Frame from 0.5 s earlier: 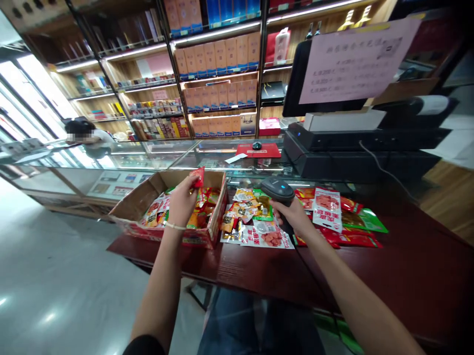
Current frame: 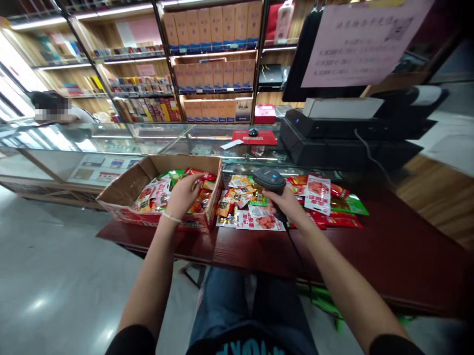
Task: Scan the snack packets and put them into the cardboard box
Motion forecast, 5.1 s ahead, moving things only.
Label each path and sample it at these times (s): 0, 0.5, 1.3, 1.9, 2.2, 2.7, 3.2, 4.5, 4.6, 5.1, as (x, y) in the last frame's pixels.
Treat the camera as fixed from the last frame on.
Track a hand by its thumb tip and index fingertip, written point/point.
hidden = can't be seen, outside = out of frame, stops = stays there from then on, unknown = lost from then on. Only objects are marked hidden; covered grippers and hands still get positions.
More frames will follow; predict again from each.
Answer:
black handheld barcode scanner: (270, 183) (304, 190) (293, 188) (284, 194) (283, 196) (291, 189) (273, 183) (292, 188) (292, 188) (281, 194)
small yellow snack packet: (241, 181) (241, 181) (246, 185) (255, 186) (254, 186) (259, 182) (204, 167) (201, 180) stops
small yellow snack packet: hidden hidden hidden hidden hidden hidden (242, 180) (240, 185) (241, 185) (251, 187)
left hand: (201, 183)/(206, 175) (261, 192)/(266, 185) (252, 192)/(250, 181) (255, 184)/(253, 179) (255, 185)/(254, 179) (261, 180)/(261, 177) (204, 172)/(209, 163) (249, 192)/(251, 185) (249, 192)/(252, 184) (255, 185)/(251, 182)
right hand: (262, 191)/(269, 199) (294, 197)/(301, 205) (285, 193)/(291, 203) (278, 201)/(280, 192) (278, 203)/(278, 197) (283, 194)/(290, 205) (265, 190)/(271, 197) (284, 193)/(291, 203) (283, 193)/(290, 203) (276, 201)/(277, 195)

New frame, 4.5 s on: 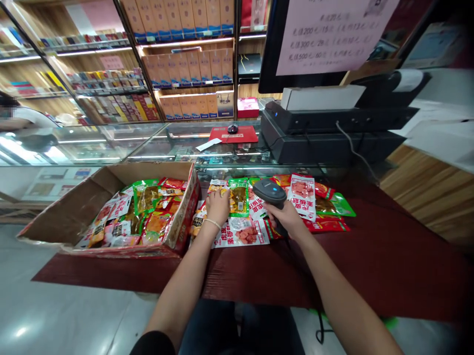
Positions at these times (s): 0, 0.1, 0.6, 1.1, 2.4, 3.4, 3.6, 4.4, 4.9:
black handheld barcode scanner: (270, 196) (271, 197) (260, 203) (260, 204) (220, 203) (292, 213) (284, 215) (269, 210) (265, 224)
small yellow snack packet: (218, 191) (220, 191) (231, 193) (231, 193) (148, 199) stops
small pale translucent snack packet: hidden hidden hidden hidden (210, 230) (210, 230) (245, 228) (221, 204) (228, 207)
left hand: (228, 200)/(229, 191) (227, 200)/(230, 190) (231, 193)/(228, 189) (230, 194)/(228, 189) (143, 206)/(150, 195) (253, 231)/(247, 216) (252, 228)/(247, 225) (223, 200)/(224, 200) (224, 205)/(225, 200)
right hand: (261, 203)/(271, 214) (261, 203)/(270, 214) (254, 213)/(257, 204) (254, 216)/(256, 210) (211, 216)/(223, 220) (281, 221)/(284, 226) (275, 223)/(282, 231) (260, 220)/(271, 229) (257, 239)/(260, 230)

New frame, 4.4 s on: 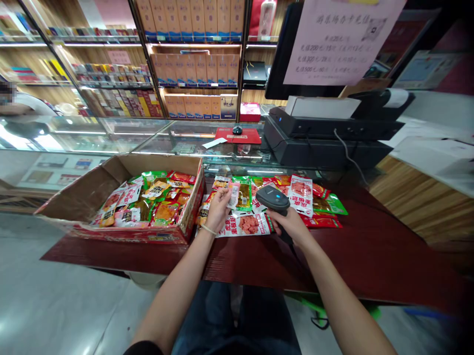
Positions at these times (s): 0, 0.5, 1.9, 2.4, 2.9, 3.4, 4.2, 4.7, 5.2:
black handheld barcode scanner: (273, 202) (269, 215) (269, 189) (343, 200) (353, 203) (332, 195) (285, 191) (290, 186) (252, 172)
small pale translucent snack packet: (230, 194) (235, 199) (145, 191) stops
white and red snack pouch: (301, 194) (301, 194) (301, 194) (301, 194) (302, 193) (259, 179) (249, 187) (250, 182) (187, 162)
left hand: (231, 192)/(231, 193) (231, 198)/(232, 193) (199, 184)/(202, 176) (305, 196)/(307, 189) (304, 218)/(309, 194) (255, 181)/(251, 181) (242, 188)/(239, 189) (244, 184)/(244, 183) (176, 177)/(185, 155)
right hand: (265, 210)/(274, 219) (262, 228)/(264, 221) (263, 197)/(264, 195) (332, 205)/(339, 217) (342, 206)/(346, 216) (322, 198)/(323, 204) (277, 195)/(276, 195) (280, 193)/(286, 200) (243, 180)/(253, 190)

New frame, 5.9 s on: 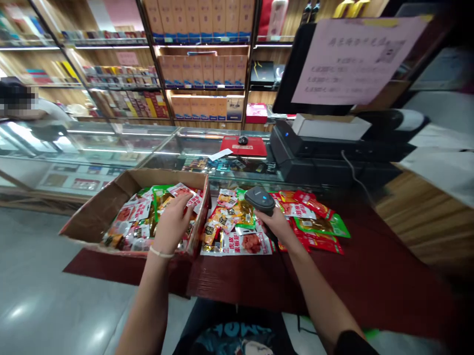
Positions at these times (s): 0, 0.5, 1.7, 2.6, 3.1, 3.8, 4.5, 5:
black handheld barcode scanner: (261, 202) (330, 216) (357, 228) (280, 219) (285, 218) (258, 202) (264, 203) (325, 219)
red snack packet with white label: (315, 205) (315, 205) (299, 200) (253, 209) (252, 210) (194, 188) (195, 203) (195, 203)
left hand: (194, 205)/(196, 195) (283, 210)/(287, 201) (291, 205)/(293, 198) (248, 214)/(247, 213) (248, 213)/(247, 213) (187, 200)/(189, 187) (195, 203)/(198, 196) (283, 208)/(285, 202)
right hand: (253, 211)/(259, 214) (318, 221)/(324, 231) (343, 230)/(343, 240) (274, 227)/(276, 219) (278, 225)/(279, 224) (250, 211)/(256, 217) (256, 211)/(263, 218) (315, 223)/(317, 230)

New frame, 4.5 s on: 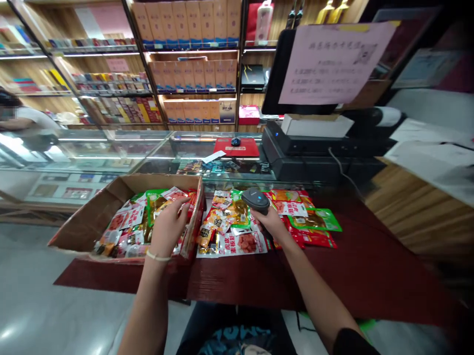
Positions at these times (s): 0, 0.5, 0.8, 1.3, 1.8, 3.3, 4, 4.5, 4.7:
black handheld barcode scanner: (256, 202) (316, 214) (331, 218) (328, 219) (314, 215) (272, 217) (236, 201) (257, 207) (282, 210)
orange snack packet with red border: (282, 196) (282, 196) (282, 196) (287, 207) (248, 199) (238, 205) (174, 199) (171, 205) (171, 205)
left hand: (188, 206)/(191, 199) (275, 206)/(278, 200) (293, 204)/(297, 195) (284, 217)/(292, 206) (252, 202)/(250, 202) (241, 206)/(238, 203) (178, 208)/(178, 195) (204, 207)/(207, 197) (248, 213)/(253, 206)
right hand: (249, 210)/(256, 216) (306, 219)/(309, 225) (321, 221)/(322, 228) (318, 221)/(320, 230) (306, 220)/(308, 227) (265, 226)/(270, 230) (230, 213)/(237, 215) (251, 216)/(253, 213) (275, 220)/(277, 217)

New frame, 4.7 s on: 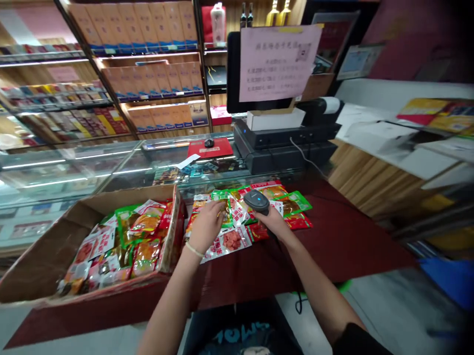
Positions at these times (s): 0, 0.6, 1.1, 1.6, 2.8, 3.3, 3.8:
black handheld barcode scanner: (257, 203) (303, 208) (298, 204) (261, 213) (247, 204) (206, 206) (236, 205)
white and red snack pouch: (275, 207) (273, 207) (238, 184) (210, 205) (217, 196) (153, 218) (153, 218)
left hand: (224, 213)/(228, 204) (262, 215)/(271, 200) (242, 188)/(242, 186) (217, 207)/(214, 204) (208, 201)/(207, 193) (124, 219)/(124, 208) (183, 208)/(186, 199)
right hand: (252, 213)/(254, 210) (296, 216)/(299, 216) (289, 211)/(293, 213) (256, 220)/(256, 216) (240, 216)/(245, 215) (201, 219)/(207, 218) (232, 215)/(233, 211)

